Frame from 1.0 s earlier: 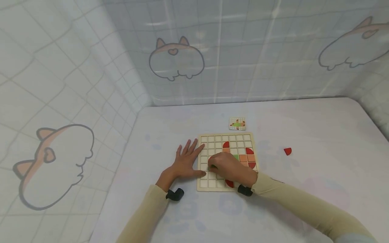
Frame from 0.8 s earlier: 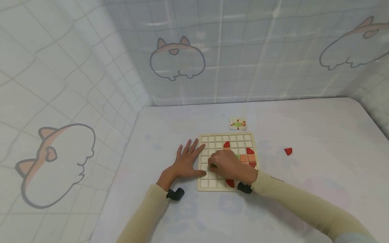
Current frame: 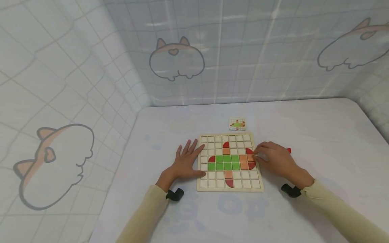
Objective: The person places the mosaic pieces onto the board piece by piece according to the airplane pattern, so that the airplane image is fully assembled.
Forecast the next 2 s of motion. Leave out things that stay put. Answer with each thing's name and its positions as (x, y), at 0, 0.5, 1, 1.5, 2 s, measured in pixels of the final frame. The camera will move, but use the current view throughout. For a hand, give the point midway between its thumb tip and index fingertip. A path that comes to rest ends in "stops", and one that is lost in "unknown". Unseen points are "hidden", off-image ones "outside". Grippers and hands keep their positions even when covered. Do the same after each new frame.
red quarter-circle mosaic piece: (289, 151) (287, 152) (274, 151) (271, 152) (232, 154)
right hand: (251, 159) (279, 154) (280, 153) (266, 155) (228, 155)

